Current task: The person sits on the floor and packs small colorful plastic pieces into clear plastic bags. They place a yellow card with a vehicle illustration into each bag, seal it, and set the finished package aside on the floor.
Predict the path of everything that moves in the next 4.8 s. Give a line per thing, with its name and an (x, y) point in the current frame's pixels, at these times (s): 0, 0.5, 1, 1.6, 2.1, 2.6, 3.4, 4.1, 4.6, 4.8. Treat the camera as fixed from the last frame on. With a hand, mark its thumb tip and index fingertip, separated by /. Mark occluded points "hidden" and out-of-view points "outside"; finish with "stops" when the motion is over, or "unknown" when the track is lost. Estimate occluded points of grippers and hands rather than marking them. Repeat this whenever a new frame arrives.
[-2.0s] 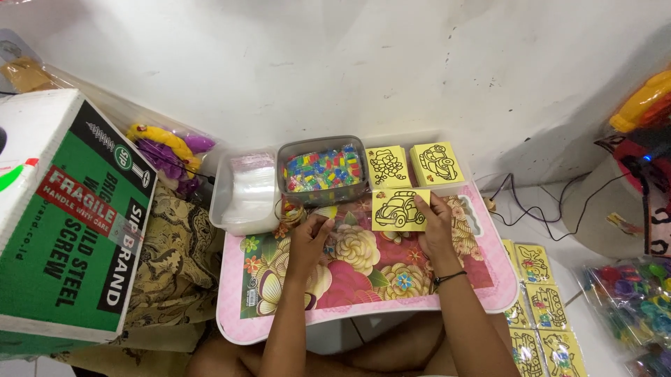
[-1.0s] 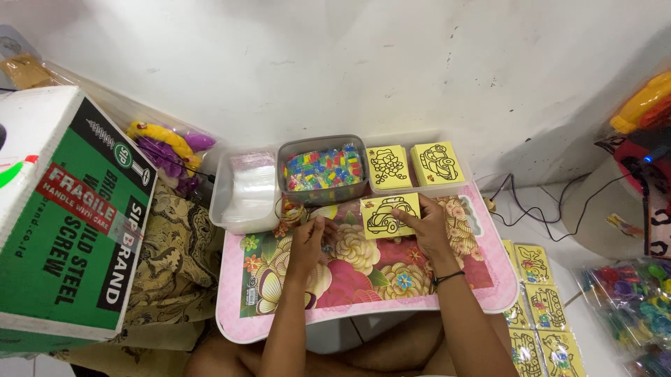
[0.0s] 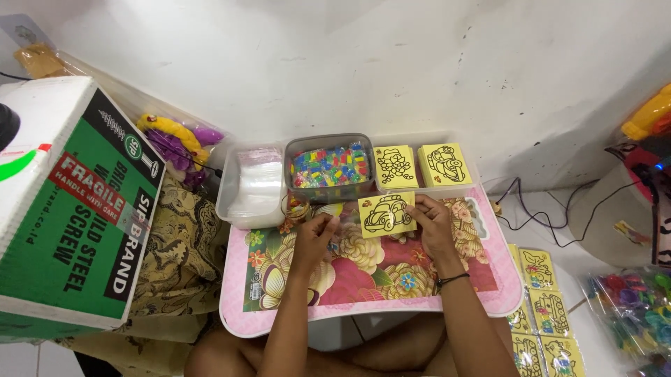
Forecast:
yellow card with car drawing: (387, 214) (381, 212) (371, 216) (365, 213) (362, 214) (359, 216) (355, 219) (351, 220) stops
left hand: (337, 218)/(344, 228) (339, 222)/(342, 227) (344, 229)/(344, 229) (343, 226)/(342, 228) (344, 225)/(341, 229) (345, 226)/(335, 234) (352, 229)/(340, 241) (338, 221)/(344, 231) (328, 218)/(341, 225) (333, 218)/(342, 236)
right hand: (406, 205)/(406, 201) (406, 209)/(404, 205) (401, 211)/(402, 202) (393, 217)/(395, 199) (391, 218)/(391, 207) (388, 220)/(387, 209) (390, 223)/(386, 214) (387, 222)/(383, 217) (395, 206)/(386, 208) (393, 210)/(386, 208)

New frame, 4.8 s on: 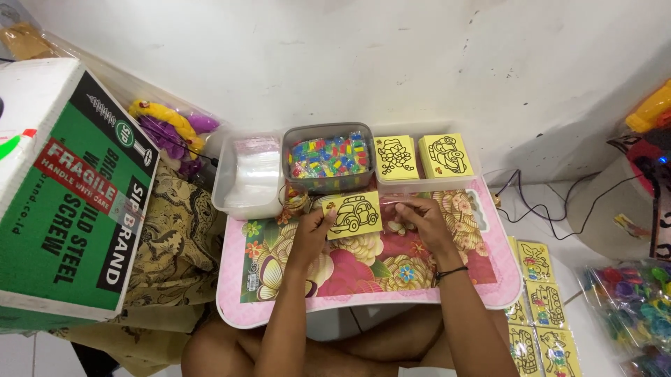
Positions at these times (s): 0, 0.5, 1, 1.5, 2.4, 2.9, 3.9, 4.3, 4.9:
left hand: (334, 211)/(343, 229) (337, 216)/(343, 232) (343, 212)/(330, 237) (335, 216)/(341, 229) (334, 213)/(341, 217) (334, 215)/(340, 220) (333, 214)/(340, 213) (335, 216)/(343, 218) (331, 214)/(339, 212)
right hand: (396, 204)/(389, 201) (385, 216)/(383, 202) (386, 215)/(385, 201) (383, 216)/(383, 200) (391, 202)/(387, 191) (405, 195)/(402, 181) (387, 216)/(382, 206) stops

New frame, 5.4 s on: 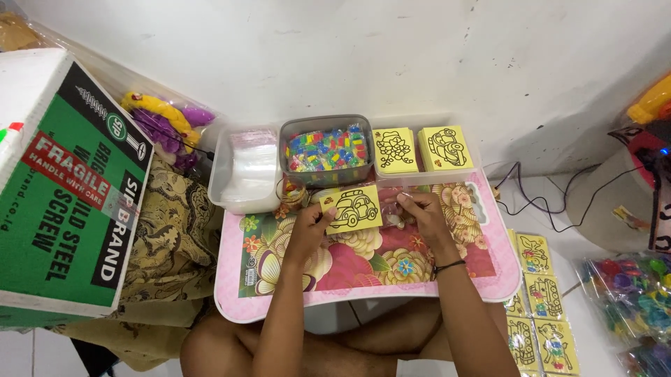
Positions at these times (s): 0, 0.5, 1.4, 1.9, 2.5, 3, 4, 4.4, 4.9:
right hand: (397, 196)/(395, 213) (404, 189)/(406, 218) (392, 204)/(383, 199) (393, 207)/(385, 197) (400, 197)/(392, 191) (401, 196)/(388, 184) (416, 185)/(401, 174) (406, 191)/(399, 196) (410, 188)/(405, 198)

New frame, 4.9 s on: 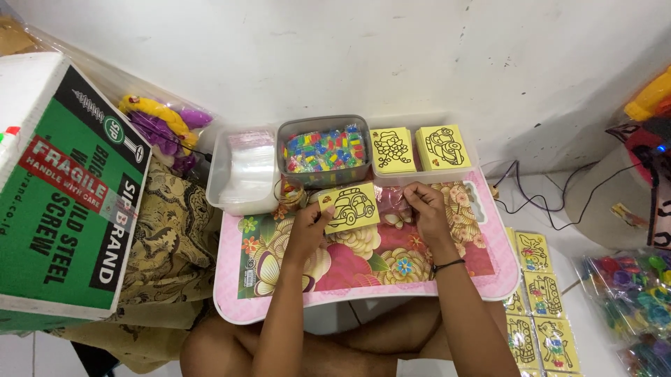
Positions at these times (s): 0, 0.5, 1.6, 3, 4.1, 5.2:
small packet of colorful pieces: hidden hidden hidden (380, 160) (388, 199) (368, 205)
left hand: (329, 211)/(336, 201) (330, 211)/(335, 201) (333, 209)/(340, 215) (329, 206)/(339, 207) (326, 207)/(336, 211) (332, 210)/(341, 216)
right hand: (408, 187)/(403, 198) (408, 188)/(404, 198) (432, 176)/(431, 171) (381, 161)/(380, 148) (395, 201)/(400, 176) (374, 205)/(377, 200)

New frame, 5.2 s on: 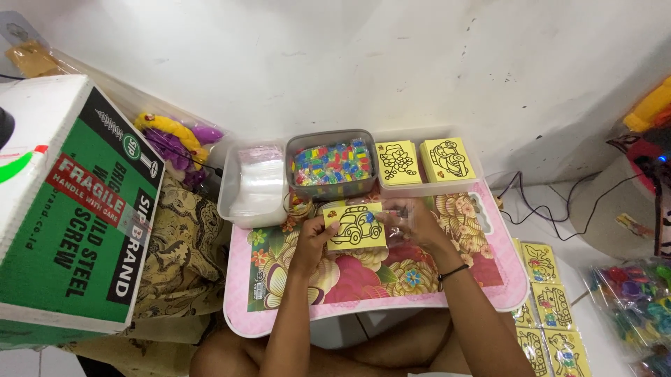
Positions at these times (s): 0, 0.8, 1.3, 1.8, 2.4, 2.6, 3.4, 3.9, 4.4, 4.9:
small packet of colorful pieces: (371, 218) (355, 212) (353, 212) (353, 215) (352, 216) (355, 213) (345, 213) stops
right hand: (377, 217)/(380, 213) (355, 212)/(370, 213) (348, 216)/(365, 213) (349, 220)/(365, 217) (362, 220)/(362, 216) (368, 215)/(366, 213) (358, 218)/(361, 214) stops

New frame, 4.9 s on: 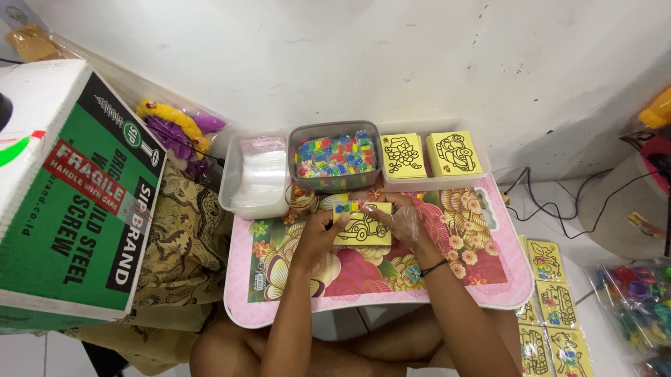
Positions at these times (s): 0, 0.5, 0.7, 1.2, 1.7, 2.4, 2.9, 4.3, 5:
yellow card with car drawing: (362, 224) (361, 224) (362, 223) (361, 223) (354, 214) (353, 209) (350, 214) (347, 219) (353, 215)
clear plastic bag: (380, 223) (379, 224) (378, 223) (378, 223) (369, 212) (369, 207) (363, 213) (363, 217) (377, 212)
small packet of colorful pieces: (347, 207) (346, 207) (347, 207) (348, 206) (338, 201) (336, 196) (335, 198) hidden (338, 202)
left hand: (346, 218)/(354, 225) (345, 216)/(352, 225) (344, 216)/(353, 223) (344, 217)/(353, 222) (336, 209)/(342, 221) (332, 205)/(343, 214) (332, 202)/(327, 227) (330, 207)/(321, 230) (337, 207)/(340, 227)
right hand: (364, 213)/(371, 212) (364, 211)/(369, 208) (363, 214)/(370, 212) (364, 213)/(371, 212) (398, 188)/(396, 189) (403, 180)/(404, 193) (342, 181)/(343, 174) (305, 195)/(297, 197) (432, 192)/(435, 193)

